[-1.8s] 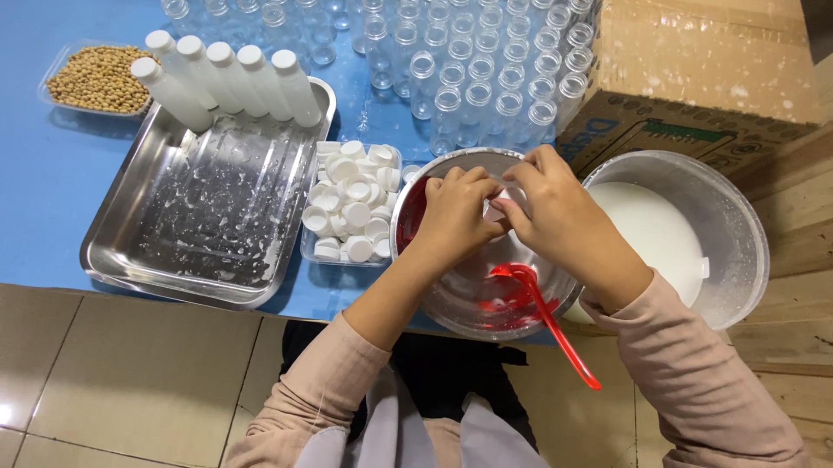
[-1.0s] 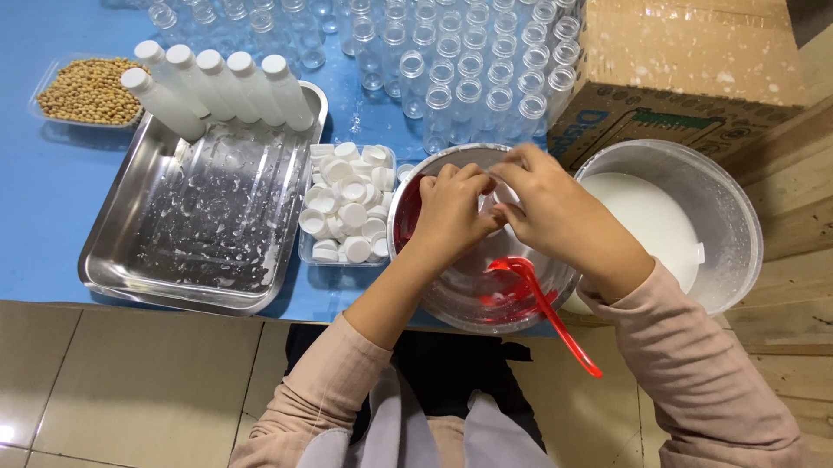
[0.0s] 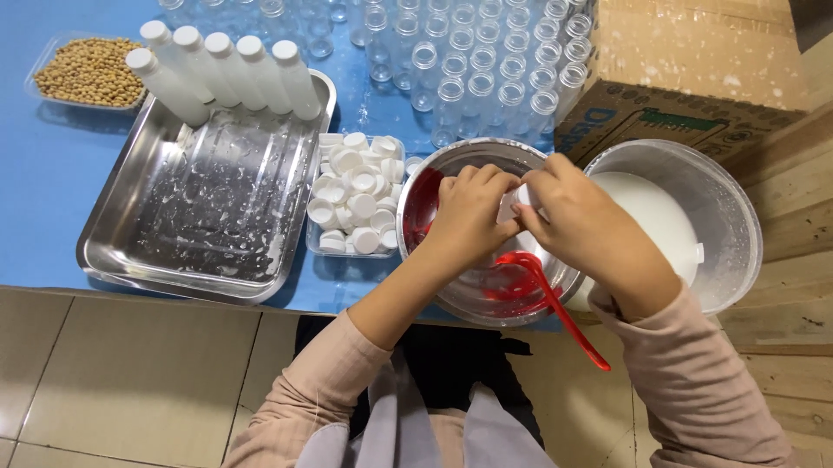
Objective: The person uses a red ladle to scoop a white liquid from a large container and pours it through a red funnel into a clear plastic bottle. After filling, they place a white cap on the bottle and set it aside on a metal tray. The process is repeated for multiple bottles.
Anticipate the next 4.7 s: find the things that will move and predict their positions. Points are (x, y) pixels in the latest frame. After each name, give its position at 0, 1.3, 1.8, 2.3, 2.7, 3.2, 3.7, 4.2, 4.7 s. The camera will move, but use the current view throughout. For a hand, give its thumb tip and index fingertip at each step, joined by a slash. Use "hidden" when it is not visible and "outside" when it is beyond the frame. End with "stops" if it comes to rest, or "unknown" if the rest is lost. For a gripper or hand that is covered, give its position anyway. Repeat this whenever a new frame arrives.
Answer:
filled plastic bottle with white cap: (517, 208) (511, 237) (309, 183) (186, 115) (202, 110) (200, 89) (210, 90) stops
left hand: (515, 219)/(515, 187) (520, 242)/(513, 240) (314, 184)/(314, 163) (211, 150)/(176, 123) (228, 145)/(210, 139) (202, 125)/(198, 125) (212, 131)/(208, 134) (296, 98)/(281, 106) (380, 66)/(374, 61)
right hand: (523, 204)/(525, 186) (495, 222)/(542, 227) (325, 200)/(316, 160) (202, 133)/(184, 103) (214, 125)/(197, 97) (214, 115)/(223, 92) (206, 122)/(230, 111) (308, 63)/(319, 76) (399, 46)/(398, 18)

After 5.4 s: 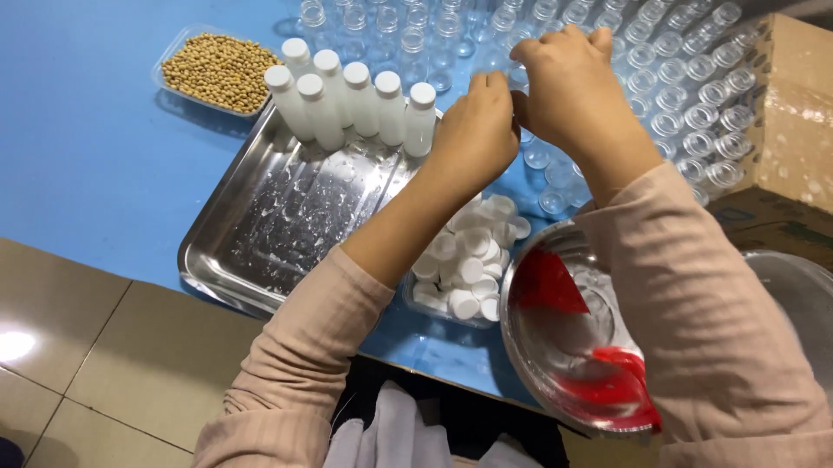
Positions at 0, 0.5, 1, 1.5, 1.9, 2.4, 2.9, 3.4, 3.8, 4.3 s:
clear uncapped plastic bottle: (519, 97) (659, 257) (642, 300) (624, 319) stops
red funnel: (547, 283) (547, 283) (547, 283) (573, 302) (560, 290) (576, 288) (713, 317) (688, 302) (673, 291) (671, 289)
red ladle: (622, 371) (622, 371) (622, 371) (622, 371) (622, 371) (670, 446) (686, 455) (687, 460) (672, 419) (718, 433)
left hand: (504, 117)/(501, 105) (622, 276)/(636, 248) (619, 320)/(625, 289) (596, 305)/(592, 278) (594, 300)/(544, 313) (580, 295)/(557, 315) (679, 327)/(662, 353) (665, 302)/(654, 329) (648, 291)/(638, 320) (649, 285)/(637, 317)
right hand: (515, 101)/(520, 59) (646, 254)/(681, 228) (633, 303)/(649, 281) (690, 351)/(711, 308) outside/(701, 430) (640, 464)/(652, 426) outside/(663, 442) outside/(665, 449) (648, 436)/(648, 412) (695, 444)/(695, 422)

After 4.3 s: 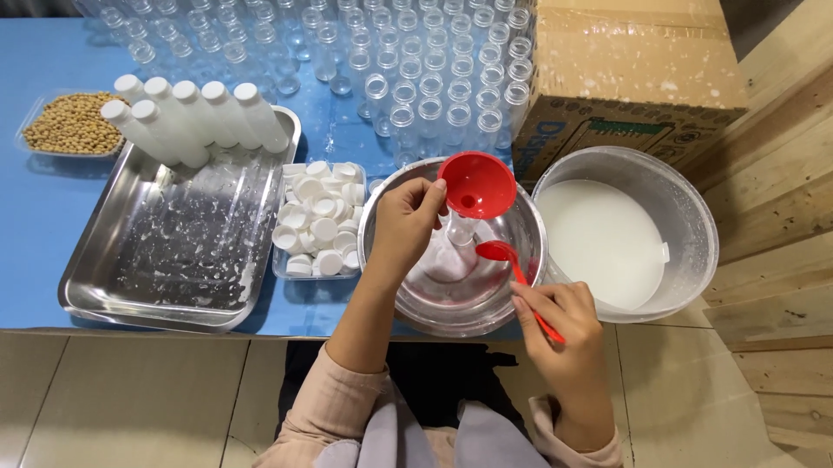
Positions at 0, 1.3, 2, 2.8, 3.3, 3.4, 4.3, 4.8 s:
red ladle: (521, 282) (657, 214) (583, 248) (646, 214) (634, 282) (619, 278) (594, 224) (652, 243)
right hand: (518, 301)/(511, 283) (662, 200)/(662, 212) (591, 258)/(583, 255) (645, 223)/(640, 217) (634, 272)/(627, 277) (620, 268)/(613, 276) (602, 232)/(594, 222) (647, 248)/(647, 252)

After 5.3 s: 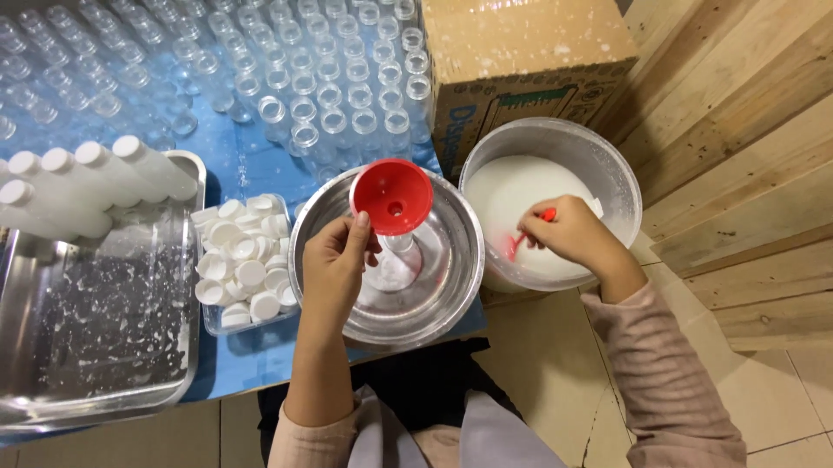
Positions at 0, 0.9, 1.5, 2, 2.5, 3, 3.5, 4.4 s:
red ladle: (525, 234) (562, 168) (547, 252) (545, 207) (568, 168) (559, 181) (577, 186) (433, 216)
right hand: (525, 226)/(523, 241) (558, 168)/(555, 173) (553, 261)/(543, 256) (550, 214)/(543, 204) (576, 170)/(569, 165) (574, 174)/(564, 176) (618, 175)/(595, 182) (454, 216)/(455, 210)

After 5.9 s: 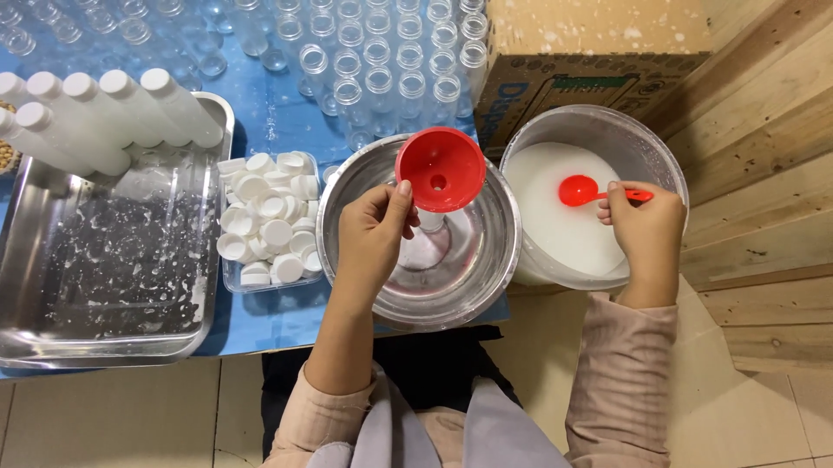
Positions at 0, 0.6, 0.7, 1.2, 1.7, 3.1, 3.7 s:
red ladle: (600, 194) (621, 199) (625, 196) (507, 188) (466, 204) (590, 182) (633, 185)
right hand: (615, 185)/(605, 193) (646, 191)/(639, 197) (661, 188)/(647, 195) (531, 191)/(528, 188) (467, 236)/(461, 221) (606, 180)/(597, 181) (684, 172)/(655, 181)

